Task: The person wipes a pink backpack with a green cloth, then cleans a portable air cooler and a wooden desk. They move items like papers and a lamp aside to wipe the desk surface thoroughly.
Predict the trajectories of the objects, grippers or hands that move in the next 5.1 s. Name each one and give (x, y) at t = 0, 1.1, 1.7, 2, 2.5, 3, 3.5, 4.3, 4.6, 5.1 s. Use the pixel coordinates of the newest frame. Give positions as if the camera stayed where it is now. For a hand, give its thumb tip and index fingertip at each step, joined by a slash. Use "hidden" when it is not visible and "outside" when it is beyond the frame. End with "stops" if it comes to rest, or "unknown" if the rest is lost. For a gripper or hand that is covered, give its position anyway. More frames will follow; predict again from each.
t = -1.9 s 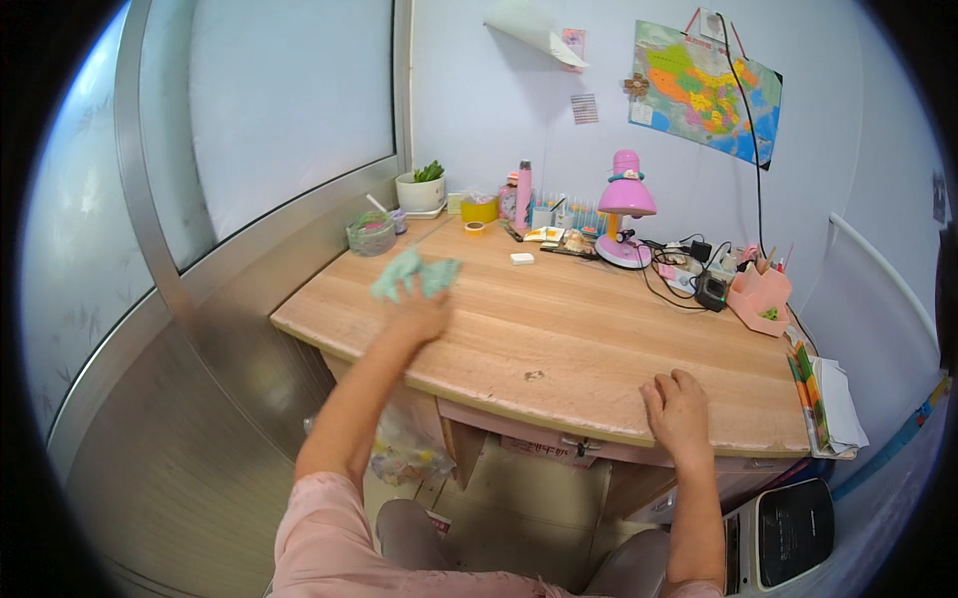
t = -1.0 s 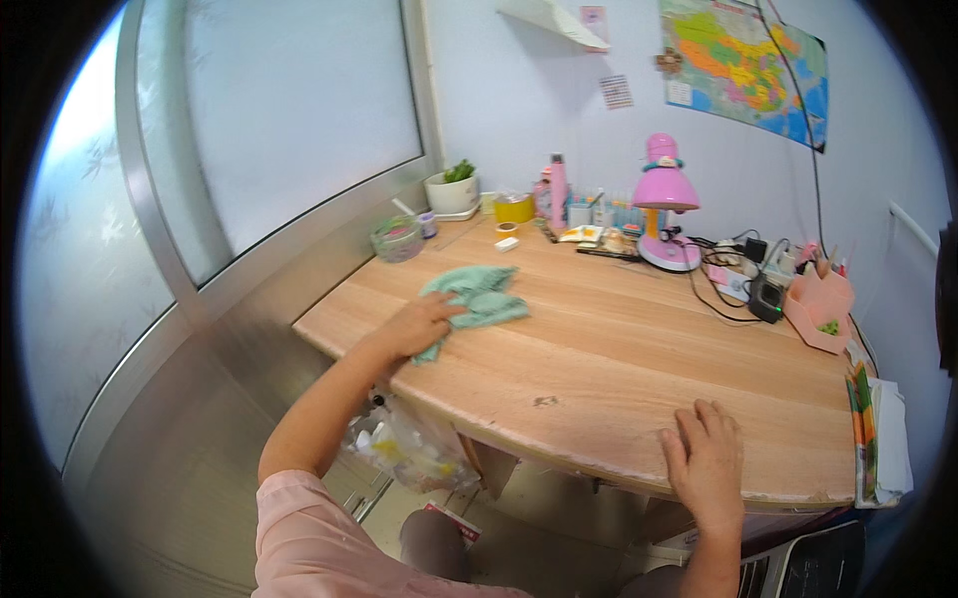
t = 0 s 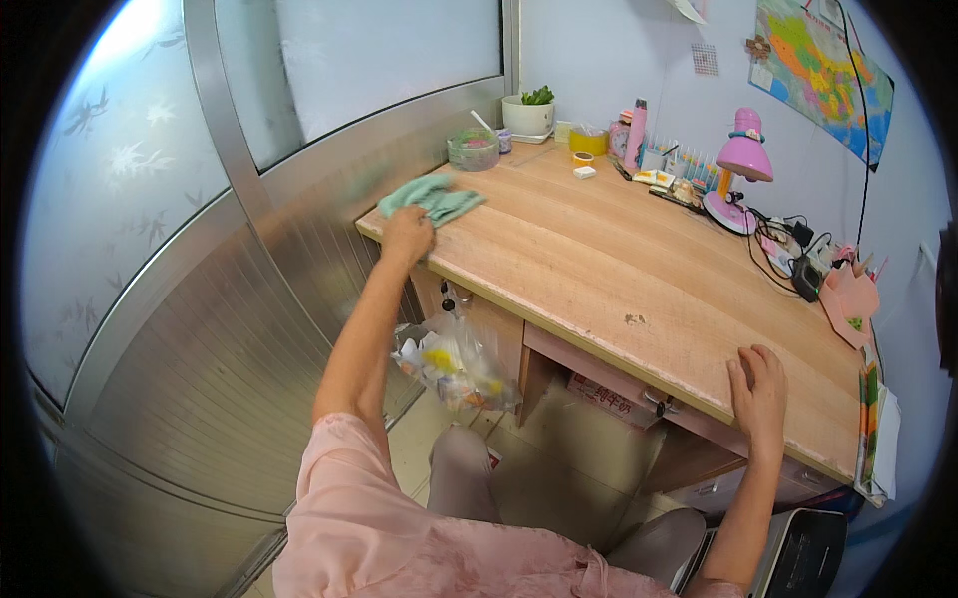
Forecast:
green cloth: (430, 200) (523, 328) (419, 281) (420, 292) (506, 358) (500, 356) (482, 339) (465, 386) (532, 416) (493, 358)
clear plastic trash bag: (452, 363) (452, 363) (452, 363) (452, 363) (452, 363) (426, 344) (397, 347) (403, 408) (447, 394) (452, 371)
left hand: (429, 220)/(425, 214) (567, 334)/(520, 318) (429, 284)/(418, 273) (427, 282)/(428, 273) (511, 378)/(497, 359) (503, 366)/(491, 344) (470, 344)/(459, 328) (449, 366)/(445, 364) (509, 401)/(513, 396) (488, 349)/(475, 334)
right hand: (738, 367)/(748, 354) (743, 362)/(751, 354) (747, 365)/(755, 354) (749, 366)/(757, 356) (746, 365)/(753, 355) (746, 365)/(754, 355) (751, 370)/(757, 358) (759, 376)/(761, 361) (755, 370)/(758, 356) (755, 365)/(759, 355)

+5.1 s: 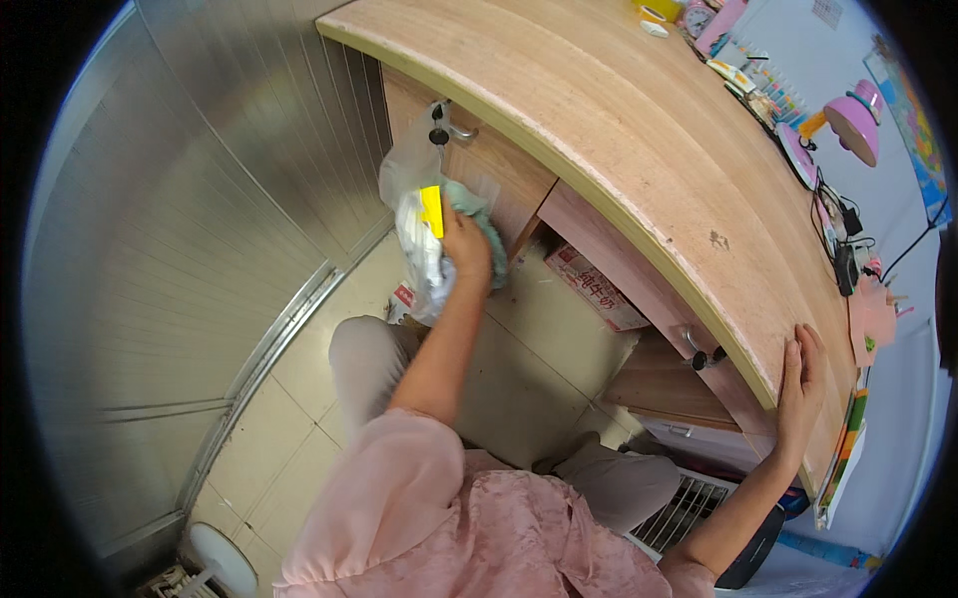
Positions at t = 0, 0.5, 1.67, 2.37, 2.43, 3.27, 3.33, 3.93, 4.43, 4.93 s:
green cloth: (476, 221) (443, 212) (534, 189) (672, 354) (674, 367) (691, 363) (701, 380) (760, 440) (732, 422) (701, 451)
clear plastic trash bag: (421, 232) (376, 229) (452, 233) stops
left hand: (471, 208)/(458, 186) (441, 206)/(440, 205) (571, 218)/(547, 188) (659, 355)/(669, 316) (657, 369)/(671, 332) (727, 213)/(712, 159) (726, 217)/(709, 165) (720, 205)/(696, 172) (701, 185)/(681, 164) (711, 200)/(701, 178)
right hand: (797, 348)/(799, 335) (816, 359)/(819, 338) (795, 345)/(799, 331) (768, 399)/(796, 384) (706, 433)/(752, 407) (682, 368)/(711, 365) (698, 389)/(724, 389) (746, 416)/(753, 426) (716, 418)/(725, 434) (702, 446)/(699, 456)

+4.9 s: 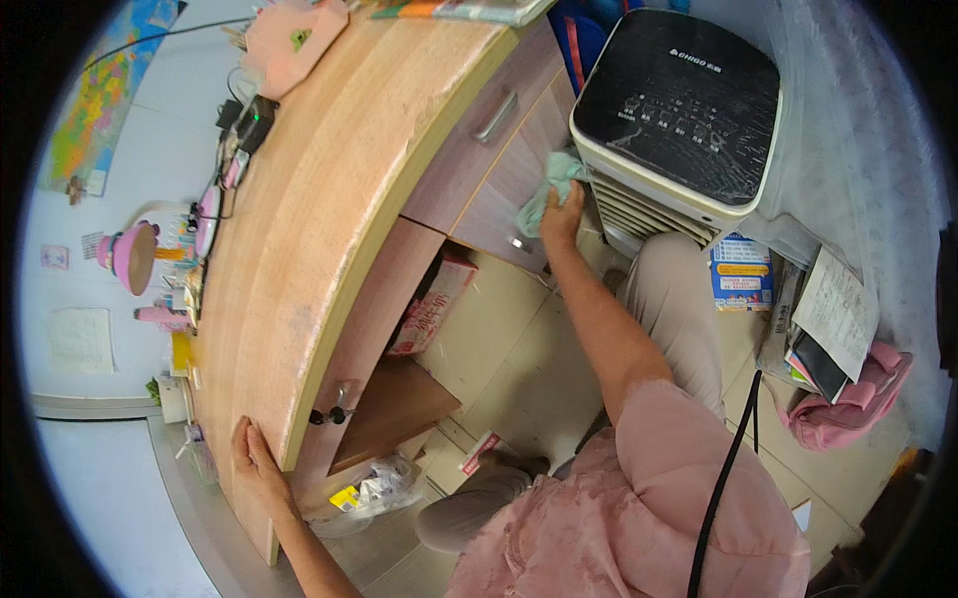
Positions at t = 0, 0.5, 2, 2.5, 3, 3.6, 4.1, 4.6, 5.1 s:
green cloth: (551, 187) (555, 257) (301, 191) (277, 214) (292, 178) (249, 338) (268, 344) (220, 343) (287, 185)
left hand: (250, 434)/(247, 424) (250, 446)/(246, 435) (260, 436)/(257, 431) (258, 432)/(253, 429) (246, 436)/(229, 437) (242, 445)/(217, 447) (272, 434)/(255, 422) (284, 454)/(256, 431) (292, 442)/(268, 423)
right hand: (541, 193)/(561, 182) (556, 237)/(556, 238) (341, 218)/(327, 196) (291, 241)/(290, 224) (293, 205)/(291, 174) (274, 349)/(263, 328) (288, 326)/(260, 315) (248, 358)/(230, 358) (297, 222)/(285, 193)

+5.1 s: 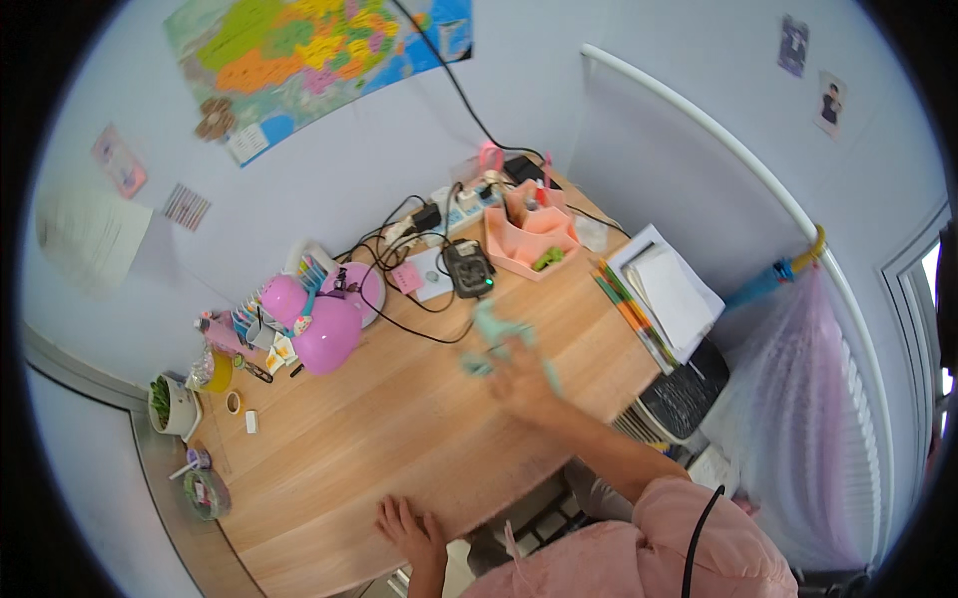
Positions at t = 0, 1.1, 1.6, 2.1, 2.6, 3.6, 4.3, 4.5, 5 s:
green cloth: (501, 342) (602, 346) (528, 351) (646, 300) (634, 294) (523, 370) (515, 342) (515, 338) (531, 236)
stack of papers and books: (662, 296) (644, 304) (634, 331) (733, 351) (737, 328) (639, 320) (625, 277) stops
pink hexagonal desk organizer: (530, 235) (530, 235) (530, 235) (530, 235) (530, 235) (530, 235) (530, 231) (546, 233) (622, 256)
left hand: (433, 514)/(404, 496) (601, 382)/(605, 350) (530, 374)/(522, 345) (650, 334)/(651, 307) (633, 331)/(636, 304) (530, 408)/(527, 376) (534, 379)/(514, 350) (538, 371)/(520, 344) (547, 267)/(539, 246)
right hand: (500, 373)/(499, 349) (673, 333)/(681, 332) (667, 365)/(671, 357) (762, 394)/(759, 381) (779, 378)/(770, 363) (675, 365)/(677, 386) (561, 245)/(564, 254) (581, 249)/(579, 254) (659, 283)/(654, 281)

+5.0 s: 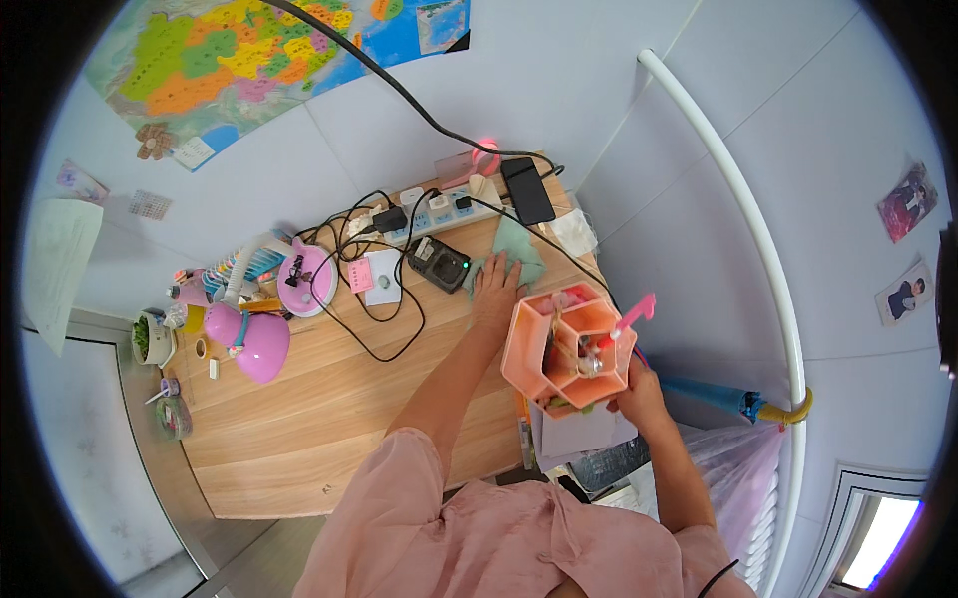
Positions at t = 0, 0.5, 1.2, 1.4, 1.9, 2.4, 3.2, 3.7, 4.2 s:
green cloth: (512, 254) (529, 260) (536, 275) (510, 291) (465, 321) (481, 319) (540, 273) (547, 253) (488, 297)
pink hexagonal desk organizer: (569, 351) (579, 401) (571, 402) (568, 399) (569, 398) stops
white tissue: (572, 232) (572, 232) (572, 232) (572, 232) (572, 232) (572, 232) (600, 204) (385, 354) (385, 354)
left hand: (517, 291)/(516, 268) (530, 291)/(539, 271) (536, 312)/(545, 293) (507, 333)/(521, 316) (461, 366)/(473, 349) (481, 357)/(496, 337) (542, 310)/(548, 286) (482, 323)/(482, 314) (433, 308)/(423, 277)
right hand: (613, 370)/(611, 361) (615, 419)/(618, 402) (605, 418)/(608, 407) (604, 413)/(608, 403) (613, 393)/(613, 384) (625, 329)/(622, 321) (588, 244)/(589, 233) (543, 294)/(541, 269) (524, 320)/(512, 301)

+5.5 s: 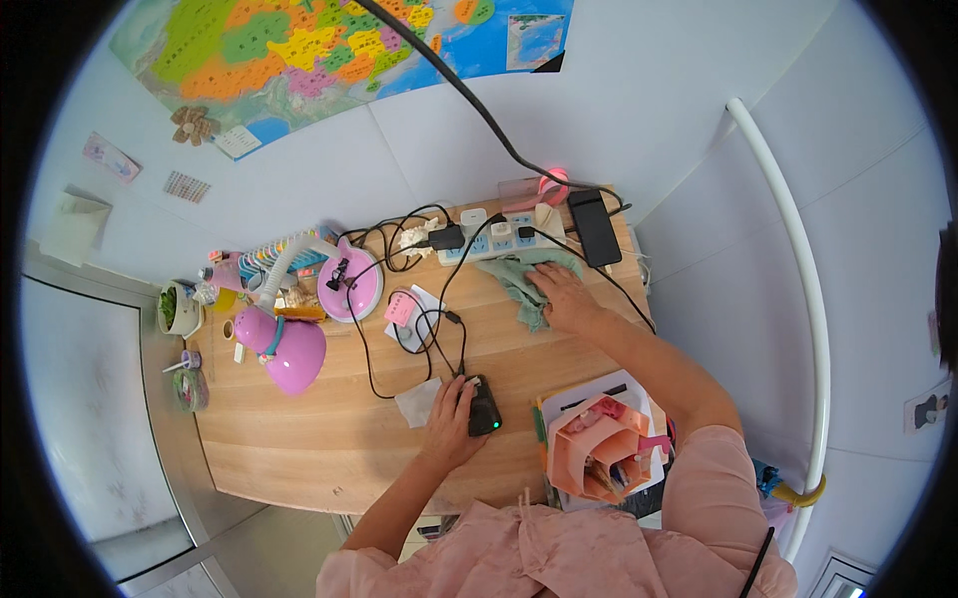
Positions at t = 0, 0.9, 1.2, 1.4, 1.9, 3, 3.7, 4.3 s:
green cloth: (524, 280) (581, 303) (562, 321) (560, 323) (490, 388) (420, 296) (421, 378) (458, 380)
white tissue: (418, 404) (418, 404) (418, 404) (418, 404) (418, 404) (418, 404) (418, 404) (365, 500)
black battery charger: (479, 407) (474, 338) (474, 338) (478, 333) (510, 316) stops
pink sticky note pad: (400, 309) (400, 309) (400, 309) (400, 309) (424, 293) (455, 253) (456, 266) (456, 266)
small white notepad: (415, 320) (415, 320) (415, 320) (415, 320) (441, 298) (454, 286) (444, 309) (444, 309)
thin black cable: (377, 392) (377, 392) (375, 374) (390, 333) (448, 340) (458, 334) (418, 386) (418, 386)
left hand: (487, 433)/(471, 384) (454, 381)/(407, 339) (426, 369)/(369, 354) (454, 356)/(402, 335) (452, 307)/(399, 299) (469, 278)/(464, 276) (430, 462)/(429, 438) (440, 487)/(444, 470)
right hand: (541, 316)/(526, 290) (591, 351)/(575, 330) (586, 354)/(567, 336) (588, 345)/(570, 326) (499, 429)/(486, 401) (420, 334)/(424, 305) (446, 413)/(435, 392) (452, 417)/(448, 394)

